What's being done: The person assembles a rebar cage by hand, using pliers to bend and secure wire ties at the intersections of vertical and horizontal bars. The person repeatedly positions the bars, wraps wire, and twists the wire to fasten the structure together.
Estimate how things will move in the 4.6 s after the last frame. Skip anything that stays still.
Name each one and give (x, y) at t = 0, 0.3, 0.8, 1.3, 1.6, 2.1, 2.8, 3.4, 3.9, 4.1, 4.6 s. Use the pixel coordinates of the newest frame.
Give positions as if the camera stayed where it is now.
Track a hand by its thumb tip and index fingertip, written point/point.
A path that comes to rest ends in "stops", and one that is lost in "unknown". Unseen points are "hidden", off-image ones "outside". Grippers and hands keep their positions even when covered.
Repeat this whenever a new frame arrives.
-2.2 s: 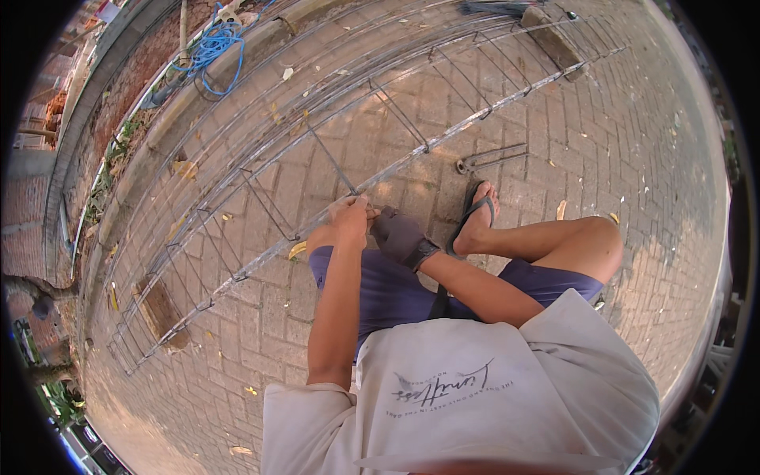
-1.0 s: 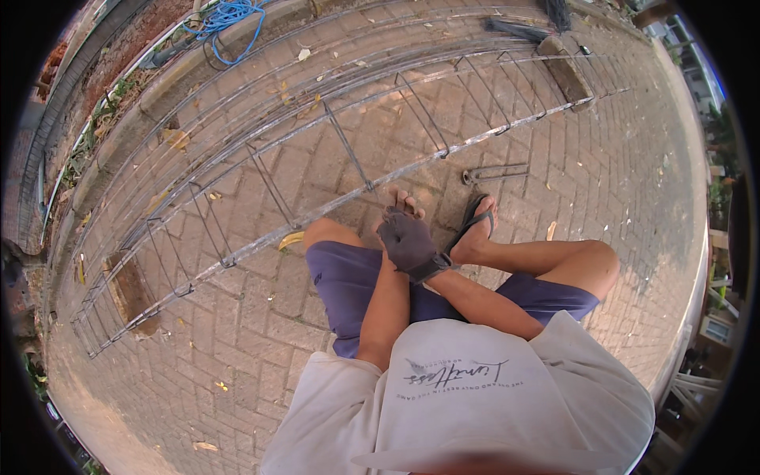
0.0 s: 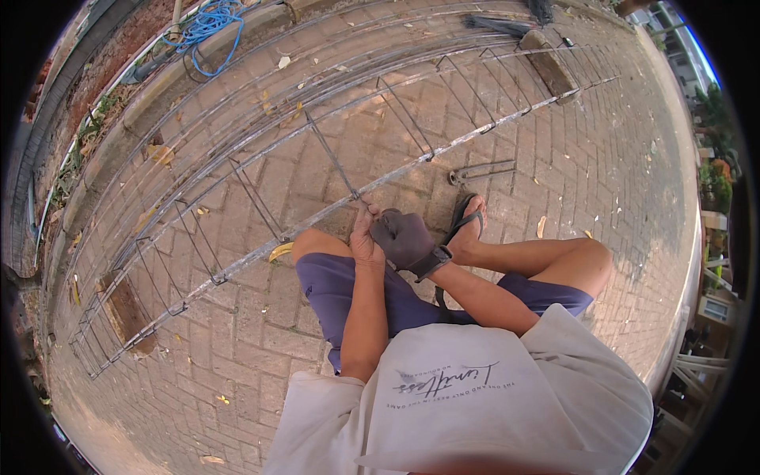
long steel pliers: (481, 171) (481, 171) (481, 171) (481, 171) (479, 174) (476, 223) (407, 223) (399, 228) (396, 224) (381, 220) (343, 185)
thin tie wire: (363, 207) (357, 203) (353, 204) (346, 206) (347, 207) (358, 204) (359, 193) (359, 194) (360, 192) (361, 192) hidden
left hand: (363, 210)/(367, 200) (368, 212)/(369, 203) (353, 212)/(350, 217) (347, 214)/(337, 204) (350, 206)/(338, 211) (356, 201)/(342, 204) (352, 197)/(346, 193) (352, 198)/(348, 195) (356, 197)/(351, 196) (358, 198)/(353, 195) (363, 204)/(360, 199)
right hand: (375, 228)/(381, 227) (367, 191)/(373, 198) (418, 194)/(423, 198) (484, 164)/(484, 151) (484, 177)/(481, 163) (479, 246)/(475, 246) (441, 242)/(430, 210) (433, 259)/(430, 240) (454, 252)/(457, 226) (452, 253)/(452, 213) (458, 164)/(446, 142)

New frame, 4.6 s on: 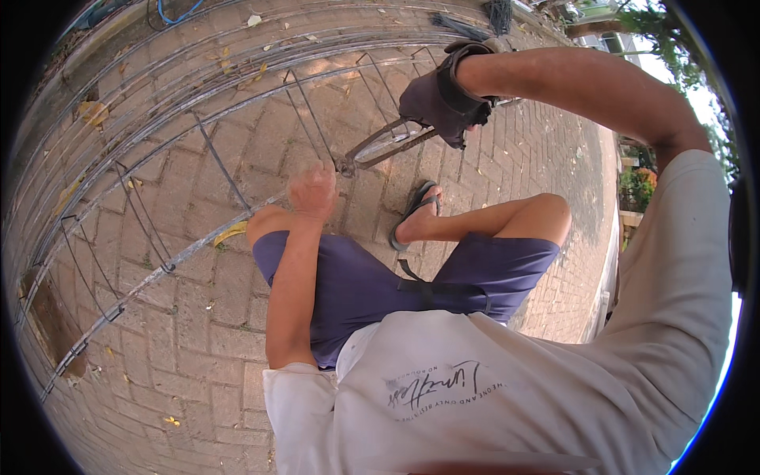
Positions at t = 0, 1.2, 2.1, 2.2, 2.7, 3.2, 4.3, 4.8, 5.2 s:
long steel pliers: (386, 142) (407, 200) (395, 197) (398, 198) (414, 200) (415, 199) (412, 204) (401, 195) (396, 205)
left hand: (328, 180)/(326, 174) (308, 177)/(299, 178) (296, 175)/(282, 180) (293, 174)/(278, 179) (287, 175)/(274, 180) (302, 173)/(286, 182) (300, 173)/(284, 182) (299, 172)/(285, 178) (294, 167)/(279, 171)
right hand: (465, 144)/(448, 123) (425, 226)/(431, 209) (416, 225)/(415, 223) (410, 226)/(409, 226) (411, 243)/(408, 229) (420, 248)/(423, 246) (410, 258)/(414, 255) (408, 228)/(415, 228) (392, 238)/(389, 241)

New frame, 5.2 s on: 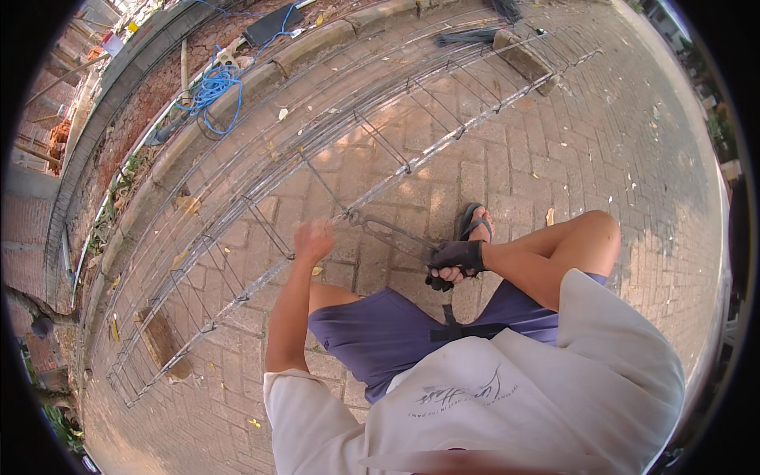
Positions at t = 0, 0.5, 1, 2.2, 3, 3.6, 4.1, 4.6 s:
long steel pliers: (394, 235) (394, 238) (397, 231) (388, 248) (390, 277) (387, 246) (431, 198) hidden
left hand: (332, 221)/(325, 226) (344, 219)/(340, 225) (345, 217)/(342, 221) (376, 263)/(395, 239) (362, 269)/(361, 262) (372, 251)/(374, 245) (432, 202)/(434, 213) (423, 121)/(432, 132)
right hand: (426, 265)/(431, 269) (434, 275)/(431, 278) (433, 260)/(435, 278) (418, 281)/(422, 297) (431, 301)/(432, 306) (396, 233)/(382, 213) (446, 183)/(441, 185) (429, 149)/(424, 155)

